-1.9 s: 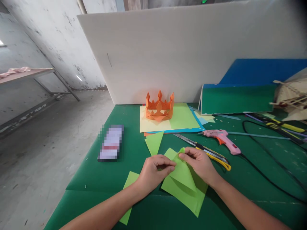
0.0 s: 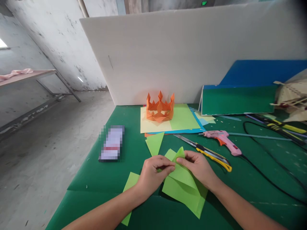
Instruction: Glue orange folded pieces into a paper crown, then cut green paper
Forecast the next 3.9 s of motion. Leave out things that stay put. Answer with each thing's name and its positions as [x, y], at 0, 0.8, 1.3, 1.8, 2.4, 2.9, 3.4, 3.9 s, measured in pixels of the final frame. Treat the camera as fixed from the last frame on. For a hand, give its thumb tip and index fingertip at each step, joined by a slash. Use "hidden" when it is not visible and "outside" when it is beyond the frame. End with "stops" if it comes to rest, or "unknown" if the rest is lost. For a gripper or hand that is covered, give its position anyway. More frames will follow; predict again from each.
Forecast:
folded light green paper sheet: [183, 176] [184, 175] [184, 175] [184, 175] [183, 177] [182, 180] [182, 181] [184, 184]
left hand: [175, 168]/[176, 167] [175, 169]/[174, 160] [175, 167]/[171, 157] [173, 168]/[175, 164] [173, 167]/[178, 165] [174, 169]/[180, 164] [173, 170]/[182, 164] [175, 177]/[186, 162]

